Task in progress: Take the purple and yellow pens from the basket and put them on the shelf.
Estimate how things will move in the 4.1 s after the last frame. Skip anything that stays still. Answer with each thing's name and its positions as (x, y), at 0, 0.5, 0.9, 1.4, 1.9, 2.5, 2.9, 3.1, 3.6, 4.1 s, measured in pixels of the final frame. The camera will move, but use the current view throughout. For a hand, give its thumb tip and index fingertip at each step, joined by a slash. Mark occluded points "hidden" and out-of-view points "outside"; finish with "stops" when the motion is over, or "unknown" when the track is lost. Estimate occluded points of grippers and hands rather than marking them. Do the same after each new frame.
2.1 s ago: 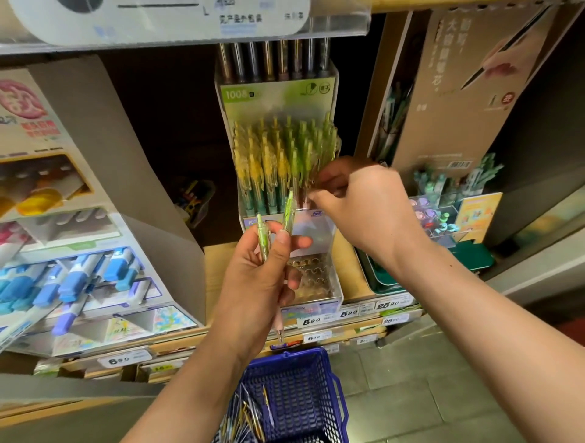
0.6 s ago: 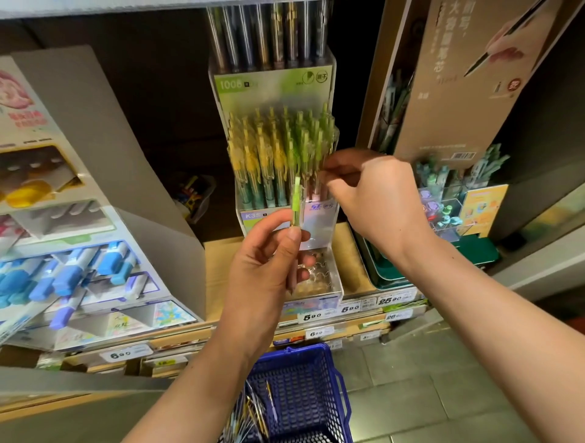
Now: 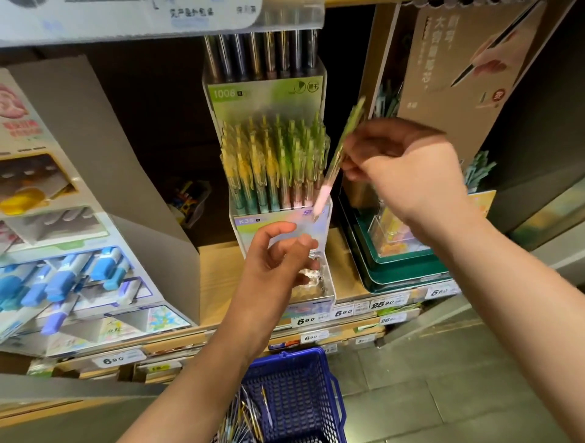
green pen with pink grip: (337, 160) (324, 166) (323, 175) (330, 190) hidden hidden hidden hidden hidden hidden
yellow pen with purple grip: (267, 406) (267, 406) (267, 406) (267, 406) (267, 406) (267, 406) (267, 406) (267, 406) (249, 414) (228, 426)
left hand: (310, 239)/(300, 230) (298, 247)/(292, 231) (283, 244)/(291, 240) (253, 276)/(281, 283) (185, 436)/(209, 429) (222, 428)/(231, 426) (232, 411)/(240, 413) (232, 401)/(241, 406) (236, 407)/(241, 409) (234, 409)/(235, 410)
right hand: (347, 143)/(346, 138) (326, 159)/(328, 153) (329, 177)/(326, 168) (320, 269)/(302, 250) outside/(249, 419) (254, 436)/(256, 424) (268, 408)/(274, 401) (264, 407)/(275, 403) (248, 417)/(251, 417) (258, 425)/(267, 422)

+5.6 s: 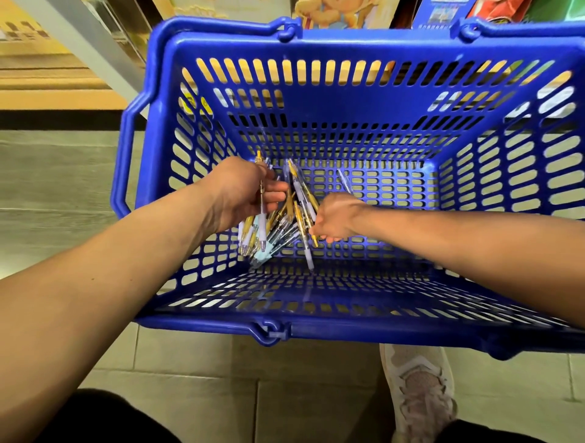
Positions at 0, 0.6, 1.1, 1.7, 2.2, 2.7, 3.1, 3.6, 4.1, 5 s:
yellow pen with purple grip: (261, 201) (267, 186) (277, 189) (236, 206) (246, 190) (259, 189) hidden hidden hidden hidden
yellow pen with purple grip: hidden (305, 179) (292, 204) (245, 206) (261, 178) (270, 175) hidden hidden hidden hidden
purple pen with yellow grip: (347, 190) (365, 216) (365, 216) (365, 216) (365, 216) (365, 216) (396, 231) (378, 196) stops
purple pen with yellow grip: hidden hidden (311, 196) (311, 196) (308, 183) (346, 194) (388, 212) (396, 211) stops
yellow pen with purple grip: (303, 236) (303, 236) (303, 236) (303, 236) (303, 236) (303, 236) (303, 236) (303, 236) (308, 206) (268, 186)
bunch of yellow and purple pens: hidden hidden hidden hidden hidden hidden (275, 170) (244, 165) (250, 165) (257, 176)
left hand: (257, 173)/(276, 179) (272, 151)/(273, 160) (281, 154)/(286, 165) (248, 129)/(260, 154) (252, 136)/(274, 145) (264, 149)/(282, 144) (277, 150)/(287, 146) (238, 137)/(248, 138) (251, 148)/(260, 150) (269, 159)/(277, 161)
right hand: (307, 229)/(325, 237) (313, 189)/(317, 192) (283, 156)/(289, 172) (312, 200)/(321, 203) (322, 204)/(322, 201) (353, 211)/(364, 213) (388, 229)/(399, 232) (299, 237)/(323, 242) (301, 208)/(312, 213) (273, 179)/(267, 182)

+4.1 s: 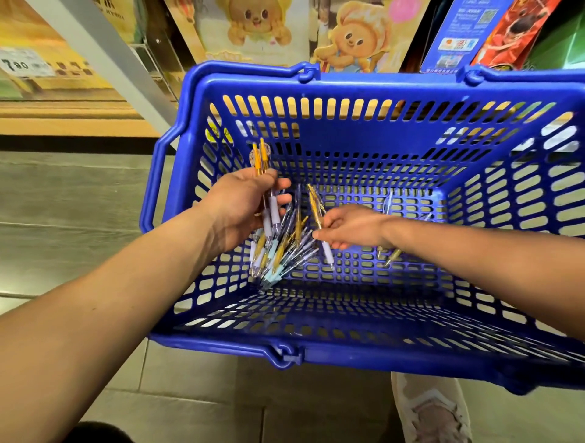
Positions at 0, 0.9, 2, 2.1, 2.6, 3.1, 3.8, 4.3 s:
yellow pen with purple grip: (321, 230) (284, 210) hidden hidden hidden hidden hidden hidden
yellow pen with purple grip: (321, 206) hidden (294, 194) (293, 199) hidden hidden hidden hidden
bunch of yellow and purple pens: (268, 190) (274, 200) (260, 199) (269, 198) (254, 190) (248, 181) (265, 182) (285, 187)
left hand: (269, 174)/(277, 176) (286, 185)/(293, 187) (275, 183)/(282, 186) (282, 182)/(289, 186) (267, 169)/(270, 176) (261, 156)/(262, 161) (275, 161)/(283, 161) (298, 168)/(304, 168)
right hand: (313, 231)/(324, 236) (289, 203)/(283, 207) (289, 212)/(287, 206) (282, 213)/(283, 206) (311, 228)/(305, 215) (268, 261)/(250, 241) (360, 253)/(330, 239) (394, 208)/(386, 190)

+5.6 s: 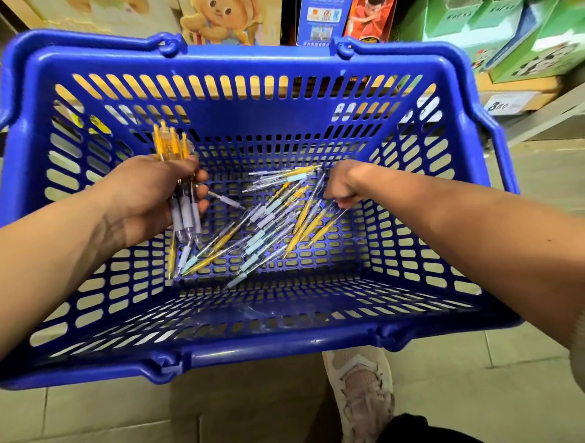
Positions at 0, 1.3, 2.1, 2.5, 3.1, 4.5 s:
bunch of yellow and purple pens: (179, 183) (183, 184) (186, 177) (191, 187) (173, 182) (140, 177)
yellow pen with purple grip: (283, 206) (283, 208) (250, 190) (218, 195) hidden hidden
left hand: (195, 160)/(201, 161) (199, 161)/(204, 164) (208, 160)/(212, 159) (209, 168)/(223, 173) (198, 162)/(200, 168) (175, 161)/(171, 165)
right hand: (334, 199)/(335, 200) (320, 194)/(299, 187) (244, 145)/(242, 150) (212, 148)/(209, 146) (313, 179)/(300, 177) (242, 241)/(239, 230)

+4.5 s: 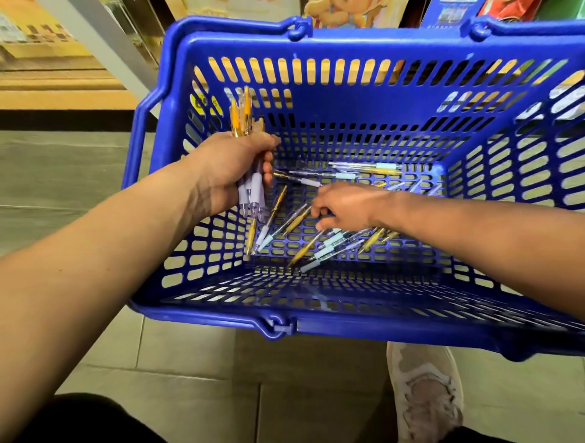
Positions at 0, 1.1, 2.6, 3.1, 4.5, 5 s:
bunch of yellow and purple pens: (249, 155) (257, 156) (250, 147) (240, 153) (291, 154) (278, 152)
yellow pen with purple grip: (271, 216) (315, 176) hidden hidden hidden hidden
yellow pen with purple grip: (297, 179) (297, 179) (297, 179) (297, 179) (316, 154) (304, 154)
left hand: (279, 143)/(277, 146) (284, 137)/(285, 144) (275, 130)/(271, 133) (262, 132)/(264, 134) (317, 139)/(326, 142) (296, 136)/(309, 140)
right hand: (318, 227)/(314, 216) (314, 153)/(305, 156) (406, 174)/(399, 172) (315, 185)/(306, 176) (316, 148)/(323, 144) (307, 142)/(306, 133)

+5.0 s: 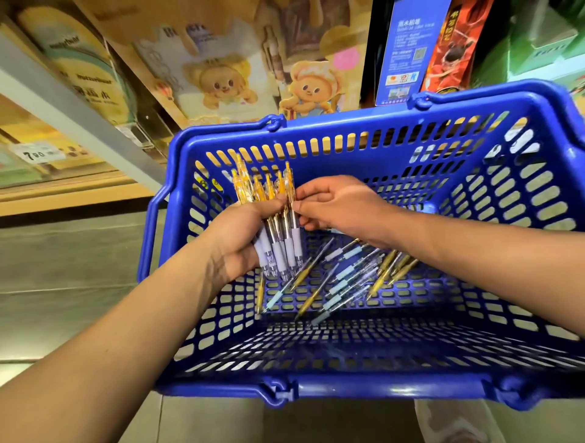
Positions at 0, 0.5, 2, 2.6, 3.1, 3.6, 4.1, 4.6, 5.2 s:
bunch of yellow and purple pens: (270, 219) (270, 219) (256, 207) (266, 213) (270, 211) (263, 213) (266, 215) (280, 211) (277, 214)
yellow pen with purple grip: (341, 250) (341, 250) (341, 250) (341, 250) (341, 250) (354, 249) (351, 228) (330, 211) (364, 47)
left hand: (283, 204)/(296, 205) (287, 193)/(299, 204) (283, 178)/(282, 187) (291, 183)/(283, 193) (291, 175)/(293, 186) (287, 182)/(291, 189) (289, 186)/(294, 189) (302, 182)/(309, 188) (295, 168)/(311, 168)
right hand: (293, 208)/(291, 200) (284, 204)/(289, 207) (438, 235)/(441, 234) (421, 235)/(407, 238) (426, 209)/(399, 209) (378, 232)/(359, 227) (351, 212)/(352, 210) (313, 175)/(307, 186) (345, 158)/(339, 158)

